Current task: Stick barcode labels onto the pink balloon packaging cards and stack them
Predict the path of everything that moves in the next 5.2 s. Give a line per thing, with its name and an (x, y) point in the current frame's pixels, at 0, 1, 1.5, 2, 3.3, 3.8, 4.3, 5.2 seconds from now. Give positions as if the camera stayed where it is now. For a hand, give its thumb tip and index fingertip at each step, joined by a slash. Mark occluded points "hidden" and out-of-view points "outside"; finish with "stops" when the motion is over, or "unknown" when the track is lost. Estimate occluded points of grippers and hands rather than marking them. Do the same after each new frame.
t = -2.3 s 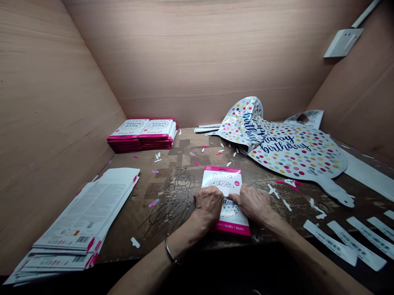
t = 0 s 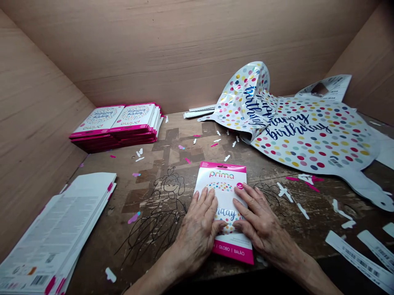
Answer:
bundle of pink balloon packs: (223, 211) (222, 210) (220, 215) (218, 213) (214, 214) (123, 259) (157, 274) (168, 265)
white paper band: (223, 199) (223, 200) (219, 201) (215, 200) (222, 198) (193, 142) (187, 119) (171, 119)
long white paper strip: hidden hidden hidden hidden hidden (196, 178) (194, 146) (178, 177)
left hand: (224, 221)/(220, 199) (220, 218)/(218, 194) (195, 187)/(199, 188) (172, 182)/(151, 176) (200, 213)/(201, 197) (99, 266)/(106, 233) (136, 273)/(147, 245) (151, 265)/(158, 241)
right hand: (237, 222)/(231, 202) (235, 221)/(230, 203) (234, 223)/(230, 203) (235, 223)/(230, 203) (232, 210)/(232, 178) (198, 137)/(208, 139) (189, 114)/(196, 117) (184, 122)/(183, 121)

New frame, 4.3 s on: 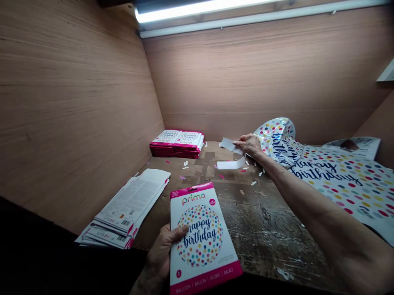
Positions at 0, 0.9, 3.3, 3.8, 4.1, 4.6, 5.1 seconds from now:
bundle of pink balloon packs: (201, 238) (208, 237) (218, 233) (231, 215) (262, 210) (258, 227) (245, 226)
white paper band: (230, 145) (231, 142) (218, 217) (232, 209) (264, 197) (214, 199) (246, 215)
long white paper strip: (231, 164) (226, 177) stops
left hand: (191, 228)/(194, 219) (199, 229)/(201, 220) (202, 223)/(201, 217) (206, 202)/(206, 195) unknown
right hand: (233, 142)/(237, 145) (239, 145)/(235, 144) (230, 198)/(221, 203) (249, 211)/(242, 209) (278, 205)/(273, 204) (273, 220)/(268, 223) (254, 220)/(264, 224)

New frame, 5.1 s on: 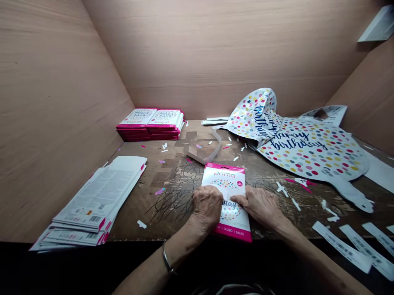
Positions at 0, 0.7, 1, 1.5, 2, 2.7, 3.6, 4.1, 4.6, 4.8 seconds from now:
bundle of pink balloon packs: (225, 202) (227, 202) (224, 203) (226, 202) (226, 204) (224, 202) (224, 202) (224, 194) stops
white barcode label: (342, 247) (342, 247) (342, 247) (342, 247) (342, 247) (342, 247) (342, 247) (342, 247) (332, 233) (334, 234)
left hand: (209, 197)/(212, 197) (214, 195)/(215, 199) (222, 204)/(221, 199) (233, 240)/(225, 195) unknown
right hand: (234, 195)/(243, 197) (236, 209)/(230, 195) (236, 210)/(230, 194) (236, 211)/(230, 195) (238, 211)/(230, 198) (240, 213)/(230, 198) (242, 215)/(231, 200) (297, 211)/(290, 200) (345, 230)/(342, 245) (350, 228)/(341, 243)

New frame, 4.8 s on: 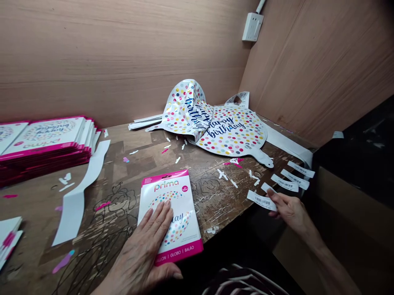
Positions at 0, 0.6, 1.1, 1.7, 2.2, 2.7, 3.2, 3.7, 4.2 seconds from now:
white barcode label: (261, 201) (261, 201) (263, 202) (263, 202) (263, 202) (261, 201) (264, 200) (263, 197) (231, 200)
left hand: (175, 277)/(174, 212) (175, 277)/(175, 212) (176, 275)/(176, 211) (175, 271)/(175, 210) (178, 277)/(176, 212) (175, 272)/(176, 210) (177, 268)/(175, 210) (175, 271)/(175, 210) (178, 280)/(175, 212)
right hand: (267, 193)/(266, 204) (263, 197)/(263, 203) (282, 188)/(278, 185) (261, 196)/(249, 194) (267, 190)/(261, 192) (257, 201)/(251, 198) (268, 187)/(263, 191) (272, 191)/(263, 195) (244, 200)/(232, 201)

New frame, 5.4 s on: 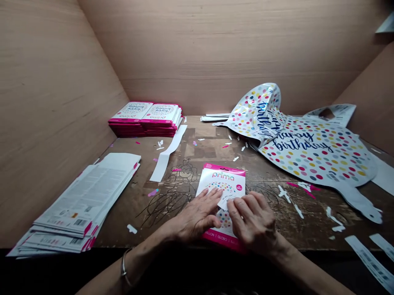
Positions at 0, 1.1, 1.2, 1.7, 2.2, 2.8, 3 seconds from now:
white paper band: (225, 200) (223, 198) (224, 199) (222, 197) (218, 196) (220, 199) (222, 200)
white barcode label: (227, 202) (224, 215) (226, 213) (241, 197) (227, 196) stops
left hand: (223, 228)/(225, 195) (219, 213)/(225, 202) (224, 224)/(226, 205) (226, 262)/(226, 211) (226, 263)/(227, 216) (224, 261)/(229, 213) (226, 257)/(229, 211)
right hand: (233, 212)/(226, 206) (227, 209)/(227, 212) (230, 208)/(233, 214) (240, 193)/(245, 198) (226, 195)/(226, 198) (230, 193)/(229, 198) (230, 193)/(230, 198)

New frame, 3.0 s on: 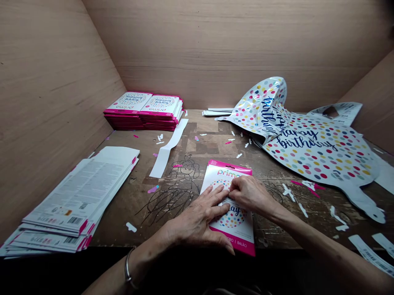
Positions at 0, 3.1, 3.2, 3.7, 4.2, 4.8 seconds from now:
bundle of pink balloon packs: (160, 105) hidden hidden (248, 147) (234, 156) (240, 170)

